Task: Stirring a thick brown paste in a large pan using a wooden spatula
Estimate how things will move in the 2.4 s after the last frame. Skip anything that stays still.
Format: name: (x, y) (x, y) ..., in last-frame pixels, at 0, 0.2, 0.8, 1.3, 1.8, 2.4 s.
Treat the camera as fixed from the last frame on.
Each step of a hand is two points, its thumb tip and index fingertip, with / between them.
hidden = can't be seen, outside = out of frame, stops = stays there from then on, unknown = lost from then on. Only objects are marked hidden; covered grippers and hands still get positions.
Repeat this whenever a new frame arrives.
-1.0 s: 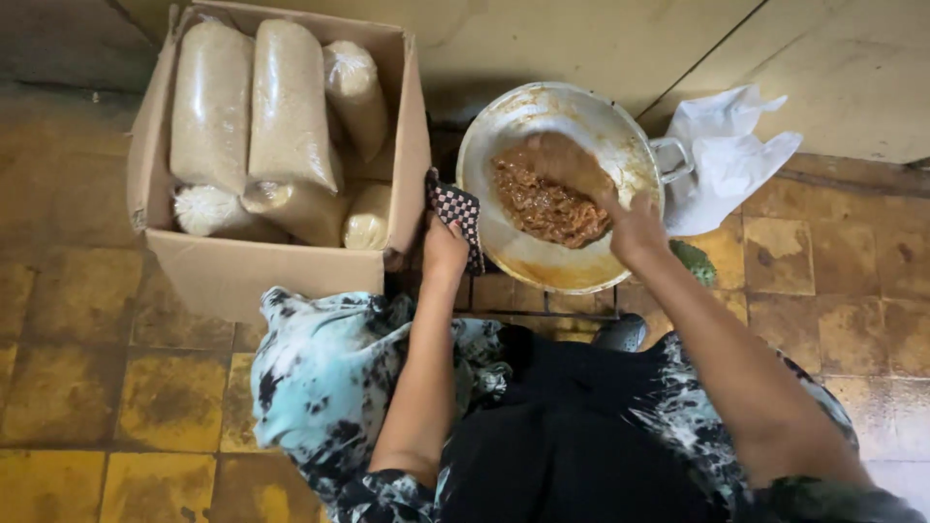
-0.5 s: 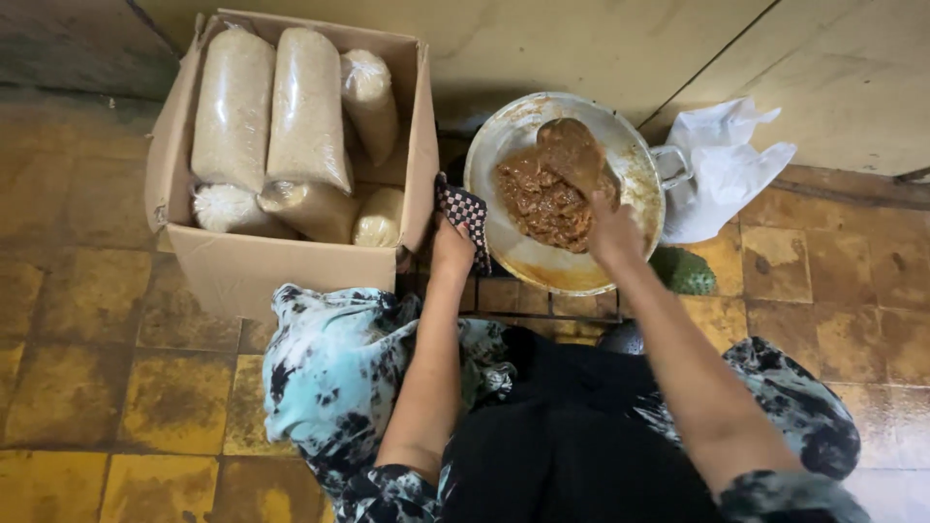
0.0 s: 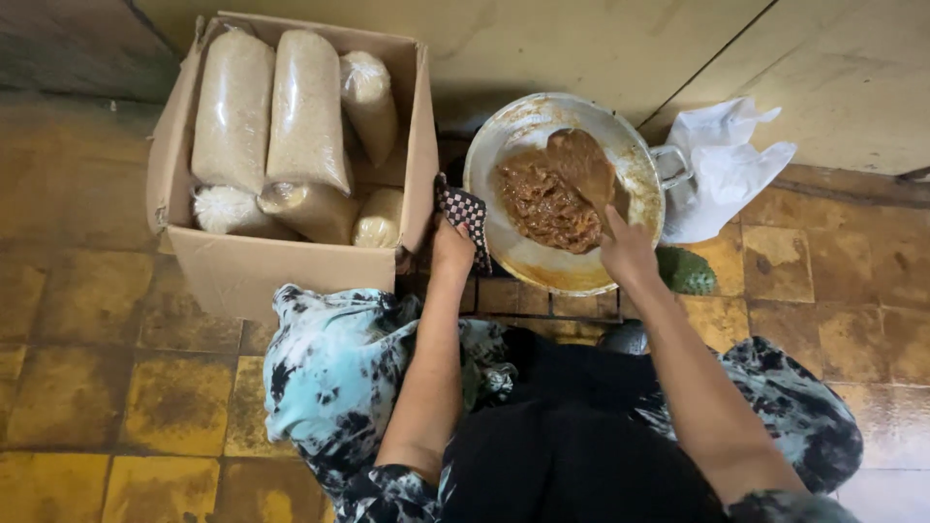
wooden spatula: (587, 171) (572, 190) (578, 189) (584, 188) (572, 166) (575, 195)
right hand: (599, 244)/(601, 209) (589, 258)/(596, 228) (597, 245)/(598, 219) (589, 247)/(592, 224) (569, 228)/(583, 201) (590, 260)/(588, 222)

